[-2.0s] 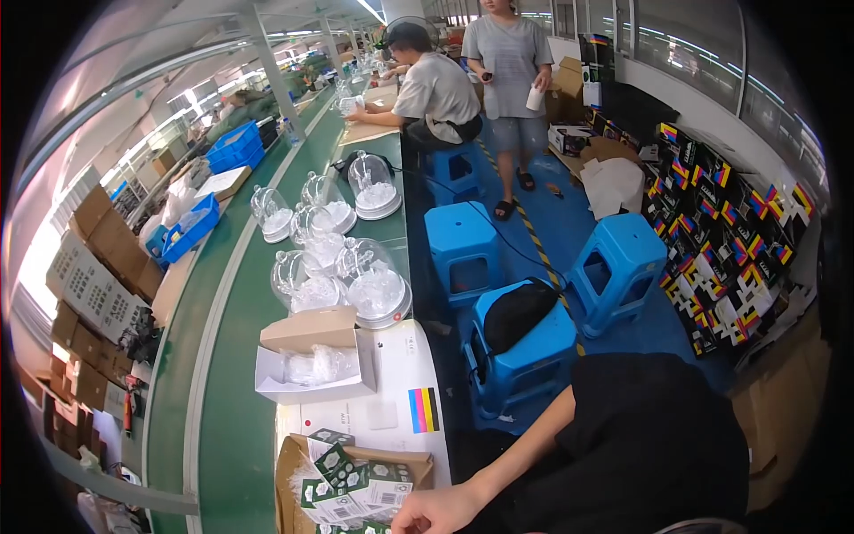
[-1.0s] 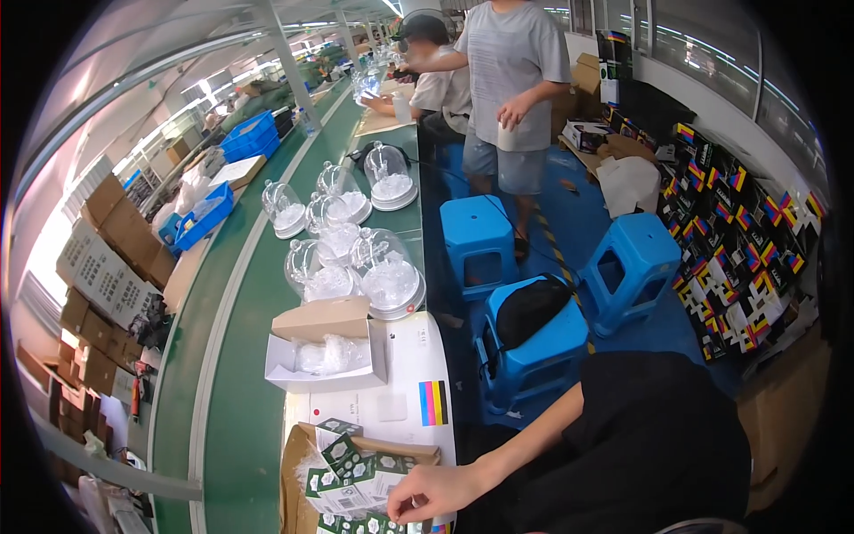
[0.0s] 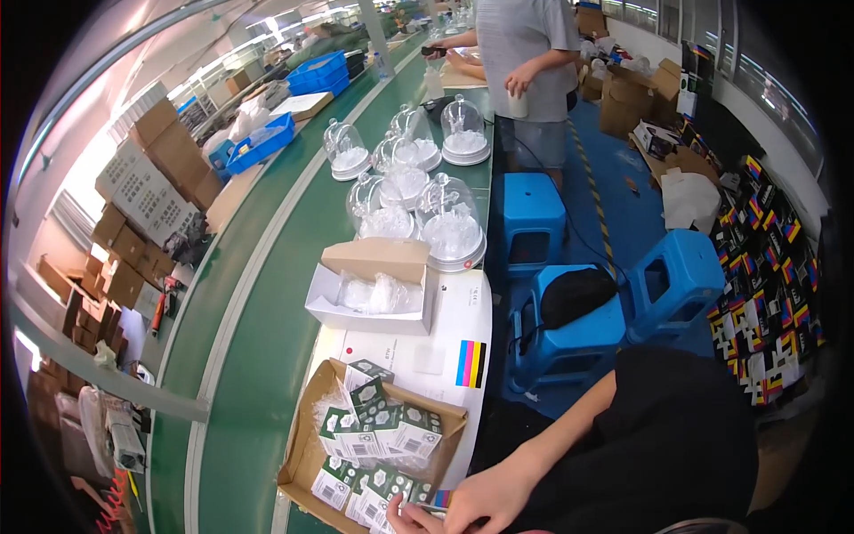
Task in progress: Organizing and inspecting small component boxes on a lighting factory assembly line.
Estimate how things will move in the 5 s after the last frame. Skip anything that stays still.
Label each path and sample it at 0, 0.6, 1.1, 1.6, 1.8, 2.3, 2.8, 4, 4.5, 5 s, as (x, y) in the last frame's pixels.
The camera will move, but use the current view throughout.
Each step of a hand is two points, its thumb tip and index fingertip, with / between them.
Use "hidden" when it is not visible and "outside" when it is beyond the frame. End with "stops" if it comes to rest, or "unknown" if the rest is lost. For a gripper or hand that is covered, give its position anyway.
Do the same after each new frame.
green and white hang tag: (430, 509) (452, 494) (455, 494) (452, 493) (458, 491) (464, 483) (476, 491) (465, 471) (483, 492) (494, 496)
left hand: (418, 501)/(395, 496) (456, 499)/(434, 486) (463, 495)/(437, 485) (464, 492)/(437, 482) (450, 499)/(433, 484) (451, 481)/(438, 471) (452, 486)/(445, 481) (409, 493)/(382, 475) unknown
right hand: outside (453, 489)/(444, 486) (450, 480)/(445, 475) (446, 478)/(440, 473) (447, 480)/(443, 475) (454, 470)/(450, 463) (453, 481)/(447, 474) (439, 449)/(429, 451) (456, 468)/(450, 472) (468, 478)/(457, 479)

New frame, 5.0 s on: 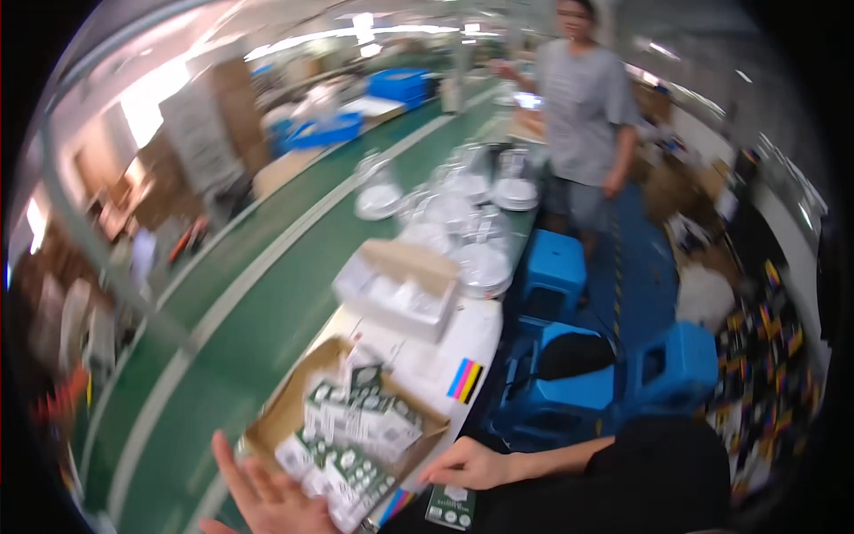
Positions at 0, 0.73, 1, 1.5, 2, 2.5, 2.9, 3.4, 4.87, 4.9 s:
green and white hang tag: (451, 505) (436, 481) (434, 490) hidden hidden hidden hidden hidden (403, 479) (403, 479)
left hand: outside/(212, 450) (402, 486)/(401, 470) (395, 486)/(401, 474) (396, 490)/(383, 470) (409, 484)/(405, 476) (400, 513)/(398, 507) (394, 512)/(396, 501) (402, 500)/(397, 499) (395, 498)/(397, 487) (394, 496)/(395, 485)
right hand: (433, 479)/(421, 479) (416, 464)/(405, 461) (407, 479)/(398, 475) (400, 474)/(394, 471) (403, 461)/(397, 460) (399, 484)/(387, 482) (406, 490)/(389, 487) (416, 501)/(399, 492) (420, 471)/(413, 479) (419, 472)/(411, 479)

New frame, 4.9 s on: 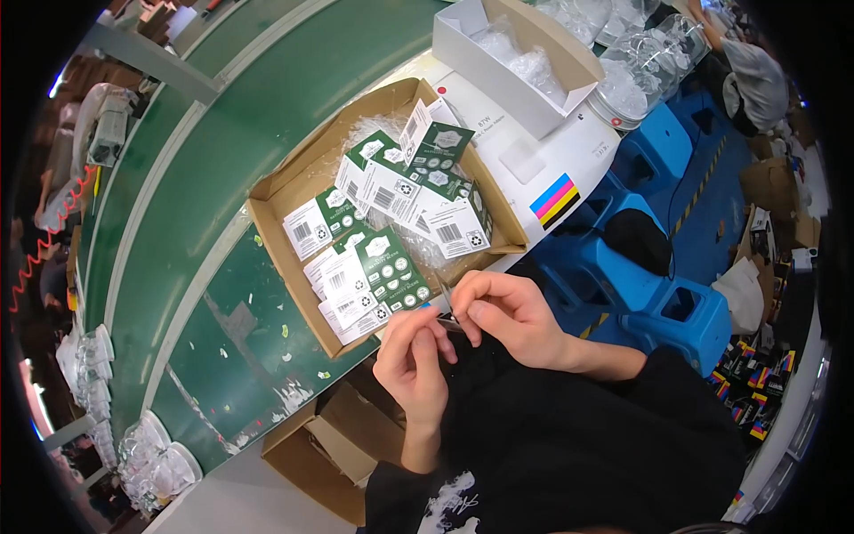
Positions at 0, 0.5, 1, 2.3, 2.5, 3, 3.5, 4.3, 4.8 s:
green and white hang tag: (448, 310) (456, 293) (458, 293) (430, 310) (424, 302) (445, 299) (464, 296) (463, 297) (458, 301)
left hand: (427, 328)/(435, 313) (448, 327)/(419, 300) (453, 327)/(427, 303) (431, 326)/(406, 307) (429, 317)/(409, 299) (446, 312)/(429, 293) (459, 313)/(443, 288) stops
right hand: (473, 307)/(460, 314) (467, 310)/(457, 307) (469, 313)/(460, 300) (456, 330)/(453, 323) (456, 322)/(453, 315) (466, 309)/(458, 302) (474, 305)/(470, 300) (471, 305)/(472, 302) (466, 308)/(466, 302)

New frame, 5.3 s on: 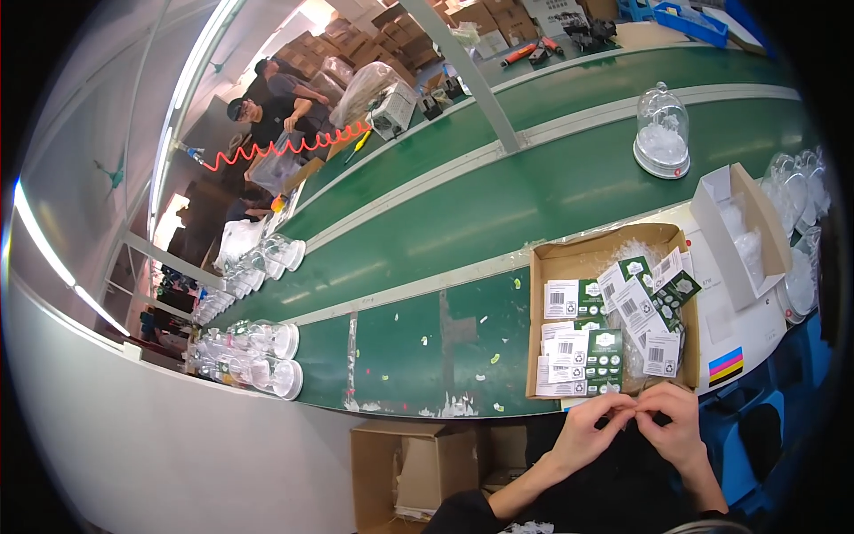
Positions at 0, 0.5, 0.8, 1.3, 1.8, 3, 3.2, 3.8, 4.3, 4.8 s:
green and white hang tag: (638, 405) (642, 407) (643, 408) (638, 438) (608, 460) (600, 453) (605, 453) (601, 455) (613, 444) (606, 439)
left hand: (628, 412)/(630, 396) (635, 419)/(643, 400) (634, 417)/(639, 389) (639, 427)/(651, 407) (624, 420)/(632, 407) (619, 418)/(627, 382) (617, 423)/(633, 380) (623, 422)/(635, 382) (627, 422)/(637, 388) (618, 427)/(630, 397)
right hand: (638, 413)/(640, 407) (648, 414)/(648, 410) (656, 408)/(657, 403) (664, 403)/(666, 401) (626, 429)/(630, 415) (625, 423)/(628, 414) (617, 432)/(620, 421) (626, 424)/(628, 419) (628, 417)/(630, 413) (624, 419)/(625, 419)

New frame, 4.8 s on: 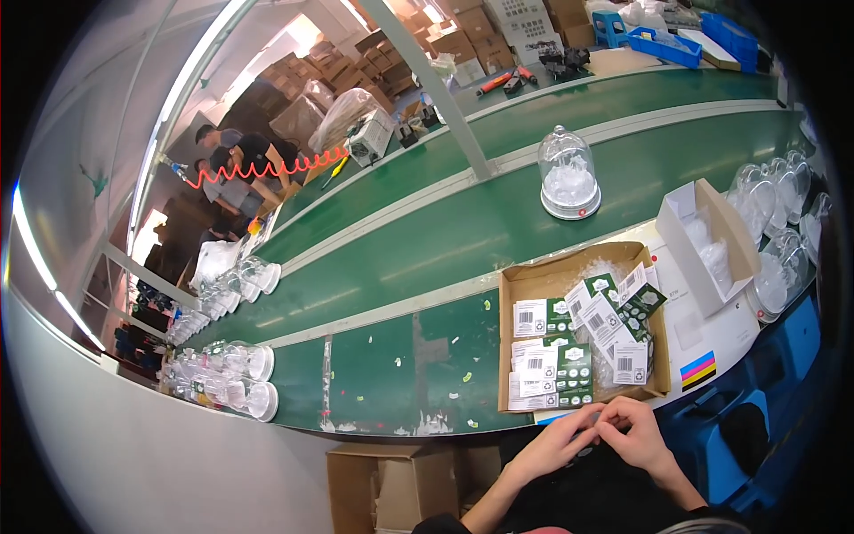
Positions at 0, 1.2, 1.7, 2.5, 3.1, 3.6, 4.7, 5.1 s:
green and white hang tag: (583, 446) hidden hidden (573, 315) (489, 180) (486, 171) hidden hidden
clear dome lamp with white base: (568, 175) (568, 175) (568, 175) (568, 175) (568, 175) (568, 175) (492, 202) (433, 195)
left hand: (594, 434)/(604, 405) (581, 412)/(586, 392) (578, 411)/(586, 395) (585, 336)/(589, 317) (509, 161)/(510, 159) (501, 151)/(500, 149) (481, 166)/(483, 156) (404, 149)/(402, 146)
right hand: (599, 425)/(601, 425) (600, 408)/(594, 403) (595, 401)/(595, 403) (611, 309)/(615, 309) (527, 158)/(534, 159) (517, 147)/(520, 154) (534, 154)/(535, 156) (558, 194)/(558, 177)

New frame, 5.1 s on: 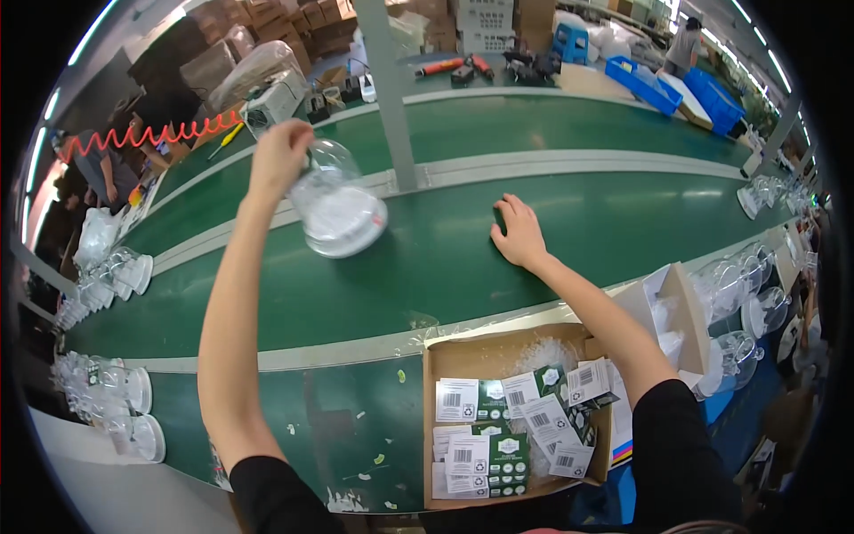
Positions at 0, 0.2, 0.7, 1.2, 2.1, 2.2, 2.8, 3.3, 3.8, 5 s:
green and white hang tag: hidden (275, 98) (274, 136) (275, 190) stops
clear dome lamp with white base: (336, 200) (295, 164) (348, 138) (319, 134) stops
green and white hang tag: (487, 462) (487, 462) (487, 462) (487, 462) (487, 462) (487, 462) (487, 462) (477, 477) (481, 474) outside
left hand: (311, 137)/(310, 131) (313, 109)/(309, 105) (342, 105)/(342, 97) (358, 246)/(355, 220) (342, 397)/(331, 377) (343, 398)/(332, 377) (336, 394)/(330, 372) (333, 393)/(328, 373) (368, 478)/(356, 461) outside/(506, 503)
right hand: (495, 225)/(500, 204) (493, 228)/(496, 208) (484, 234)/(486, 214) (473, 231)/(476, 210) (489, 330)/(477, 310) (493, 396)/(482, 381) (502, 489)/(502, 468) (485, 468)/(487, 464) (497, 472)/(495, 471) (534, 513)/(550, 510)

